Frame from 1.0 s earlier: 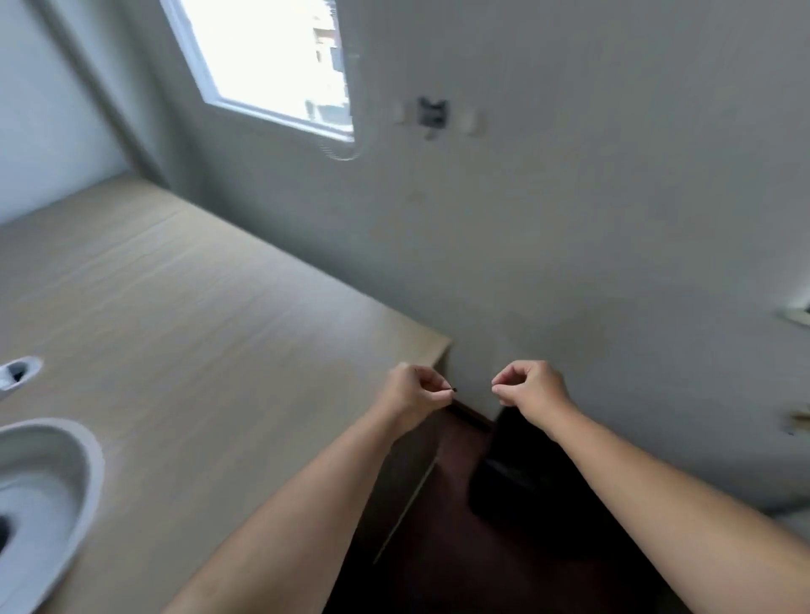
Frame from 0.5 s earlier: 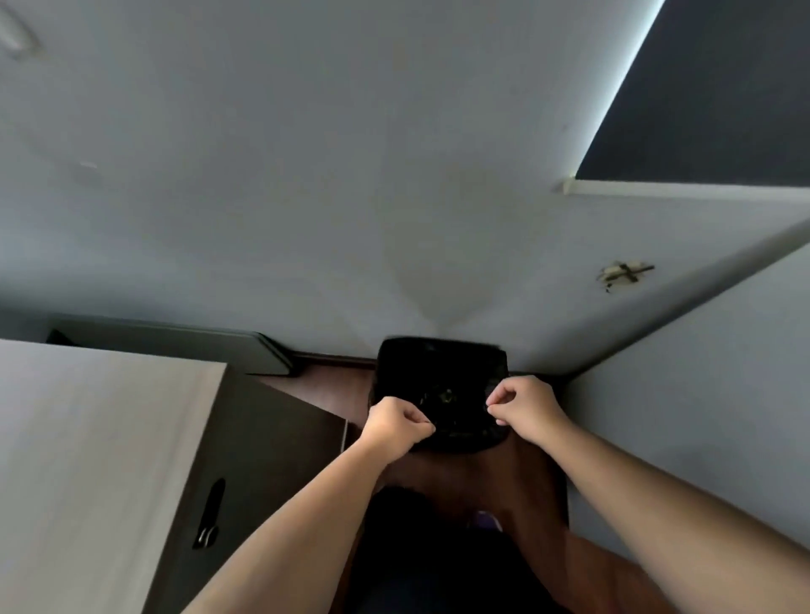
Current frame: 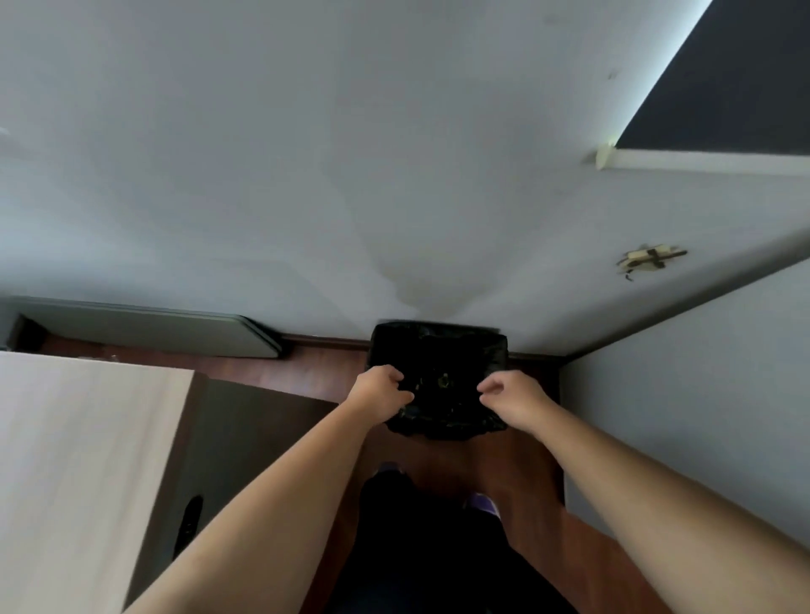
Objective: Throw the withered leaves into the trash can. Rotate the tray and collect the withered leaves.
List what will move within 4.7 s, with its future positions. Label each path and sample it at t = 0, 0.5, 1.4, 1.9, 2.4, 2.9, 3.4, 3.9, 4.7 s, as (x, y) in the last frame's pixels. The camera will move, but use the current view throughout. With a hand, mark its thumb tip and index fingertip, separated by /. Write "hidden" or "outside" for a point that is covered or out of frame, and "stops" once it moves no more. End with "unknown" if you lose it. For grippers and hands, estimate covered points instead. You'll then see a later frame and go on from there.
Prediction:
left hand: (413, 394)/(398, 375) (231, 483)/(225, 460) outside outside outside outside outside outside (230, 485)/(222, 490)
right hand: (481, 399)/(475, 394) (296, 419)/(290, 416) outside outside outside outside outside outside (338, 416)/(325, 420)

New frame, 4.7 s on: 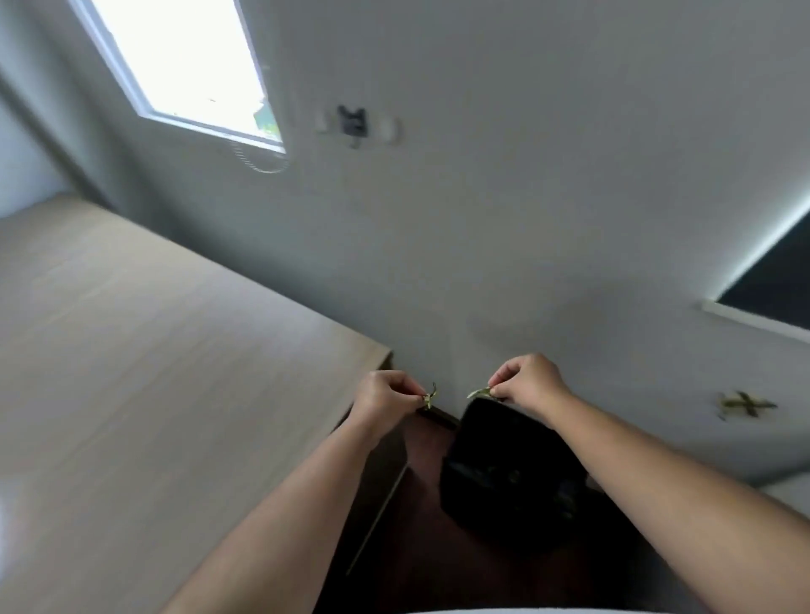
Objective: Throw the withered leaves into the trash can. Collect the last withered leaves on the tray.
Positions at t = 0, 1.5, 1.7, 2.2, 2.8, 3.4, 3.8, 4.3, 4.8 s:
withered leaf bits: hidden hidden hidden hidden outside hidden hidden (297, 438) (544, 425)
dark withered leaf piece: outside outside outside outside outside outside outside (426, 401) (578, 508)
left hand: (421, 406)/(422, 402) (301, 428)/(313, 424) (111, 538)/(132, 528) outside outside outside outside (355, 405)/(350, 401) (509, 464)/(507, 459)
right hand: (492, 398)/(492, 391) (381, 394)/(368, 403) (226, 456)/(212, 476) outside outside outside outside (430, 404)/(428, 396) (582, 514)/(581, 505)

